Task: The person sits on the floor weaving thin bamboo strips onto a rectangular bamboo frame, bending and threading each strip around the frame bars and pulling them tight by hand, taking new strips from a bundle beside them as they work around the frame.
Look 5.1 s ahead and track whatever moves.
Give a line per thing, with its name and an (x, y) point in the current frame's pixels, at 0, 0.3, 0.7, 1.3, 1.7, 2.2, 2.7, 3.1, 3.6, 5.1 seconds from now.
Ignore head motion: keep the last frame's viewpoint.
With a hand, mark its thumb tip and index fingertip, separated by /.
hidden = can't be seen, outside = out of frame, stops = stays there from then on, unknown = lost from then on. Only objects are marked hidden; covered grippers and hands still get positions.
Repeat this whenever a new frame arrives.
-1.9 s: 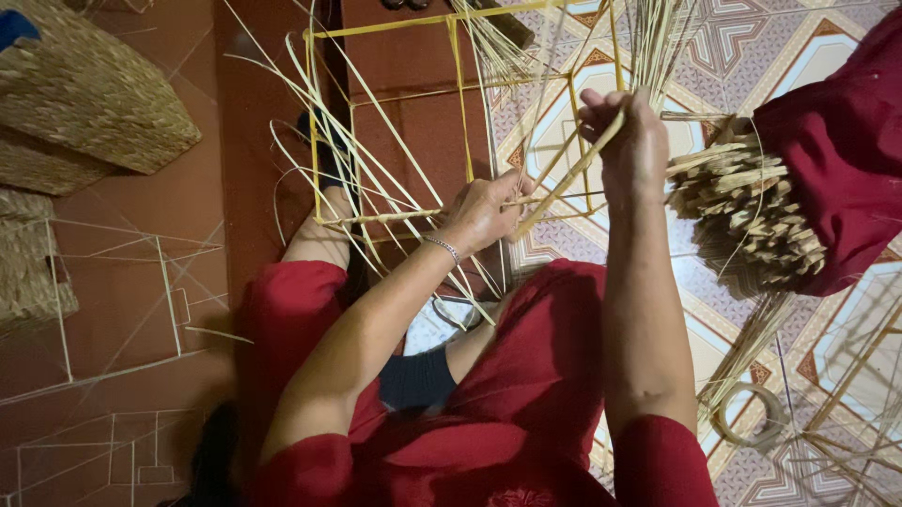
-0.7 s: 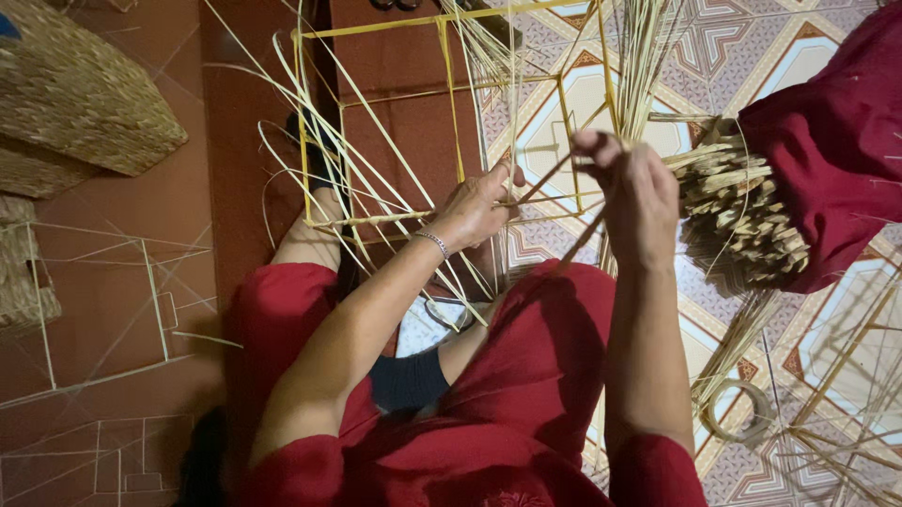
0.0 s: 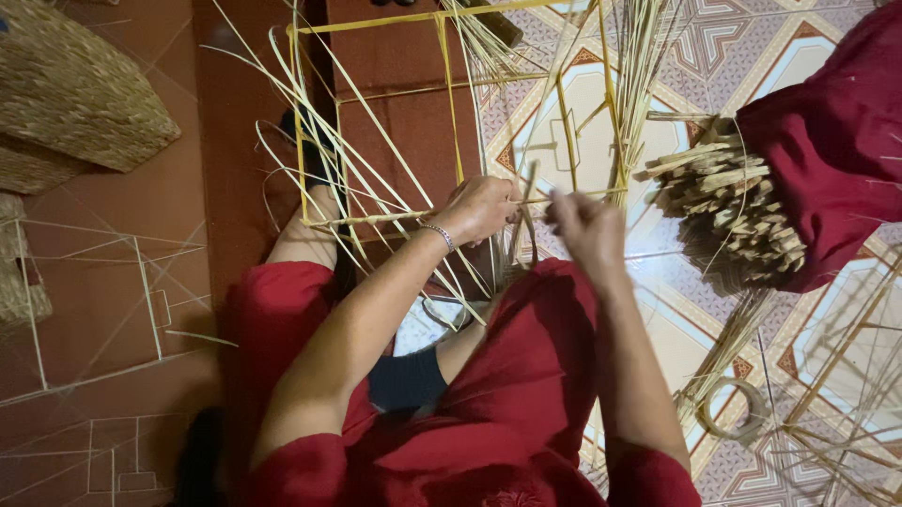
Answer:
flat tan reed strip: (528, 204) (541, 211) (582, 210) (522, 213) stops
tied bundle of thin bamboo strips: (630, 106) (630, 106) (630, 106) (630, 106) (630, 106) (630, 106) (630, 106) (630, 106) (689, 208) (717, 198)
left hand: (518, 208)/(519, 211) (514, 208)/(524, 185) (519, 211)/(524, 193) (519, 217)/(527, 211) (520, 197)/(529, 174) (502, 206)/(507, 188) (500, 206)/(505, 195) (500, 207)/(503, 196) (498, 206)/(502, 196) (581, 310)/(581, 307)
right hand: (561, 190)/(555, 207) (564, 219)/(551, 232) (629, 102)/(582, 115) (573, 187)/(567, 205) (522, 251)/(524, 251) (617, 266)/(619, 270) (607, 274)/(617, 279) (623, 269)/(624, 274) (625, 279)/(623, 280) (659, 249)/(659, 244)

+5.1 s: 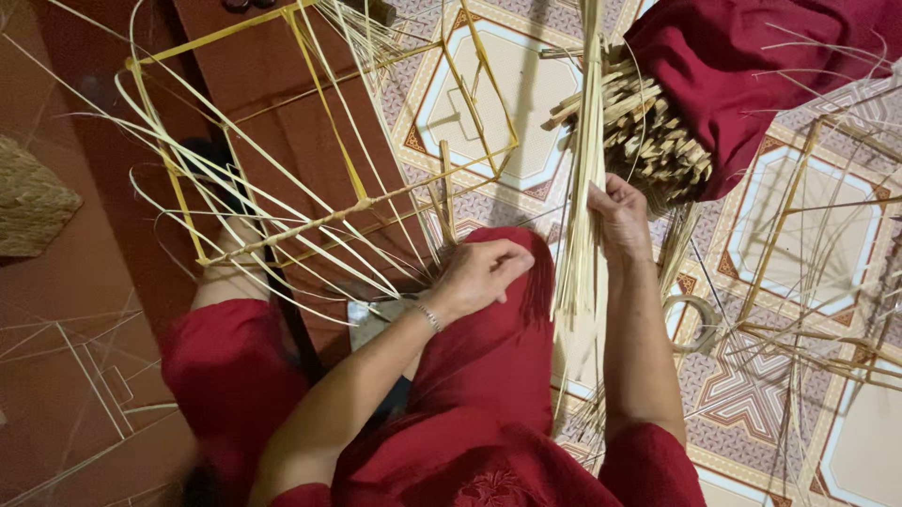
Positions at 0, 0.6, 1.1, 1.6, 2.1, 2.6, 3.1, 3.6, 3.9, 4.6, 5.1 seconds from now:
tied bundle of thin bamboo strips: (588, 113) (580, 112) (580, 108) (570, 113) (524, 95) stops
long thin bamboo strip: hidden (544, 196) (522, 214) (462, 240) (519, 228) (534, 203) (375, 256) (140, 406) (204, 370) (182, 409) (183, 400)
left hand: (523, 260)/(524, 258) (517, 266)/(515, 266) (485, 290)/(488, 286) (323, 428)/(316, 426) (320, 432)/(317, 429) (325, 378)/(328, 387) (342, 337)/(348, 326) (255, 339)/(259, 332) (306, 332)/(323, 323) (361, 287)/(359, 283) (378, 279)/(373, 270)
right hand: (585, 182)/(583, 177) (574, 187)/(571, 178) (578, 173)/(575, 168) (569, 160)/(566, 158) (531, 207)/(512, 208) (521, 211)/(518, 213) (499, 177)/(488, 167) (402, 276)/(389, 259) (407, 249)/(404, 253) (404, 272)/(399, 271) (412, 269)/(409, 270)

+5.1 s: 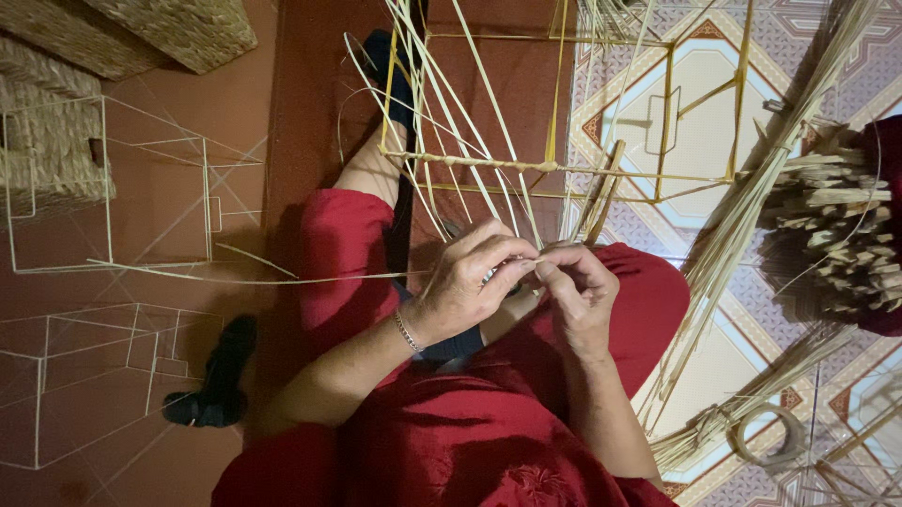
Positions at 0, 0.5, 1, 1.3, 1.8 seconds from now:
long thin bamboo strip: (310, 280) (335, 253) (362, 259) (365, 267) (333, 313)
left hand: (528, 265)/(530, 255) (561, 254)/(562, 250) (566, 245)/(571, 239) (524, 259)/(523, 224) (452, 477)/(465, 465)
right hand: (546, 267)/(544, 266) (575, 257)/(572, 252) (582, 241)/(574, 238) (583, 249)/(568, 248) (592, 501)/(578, 496)

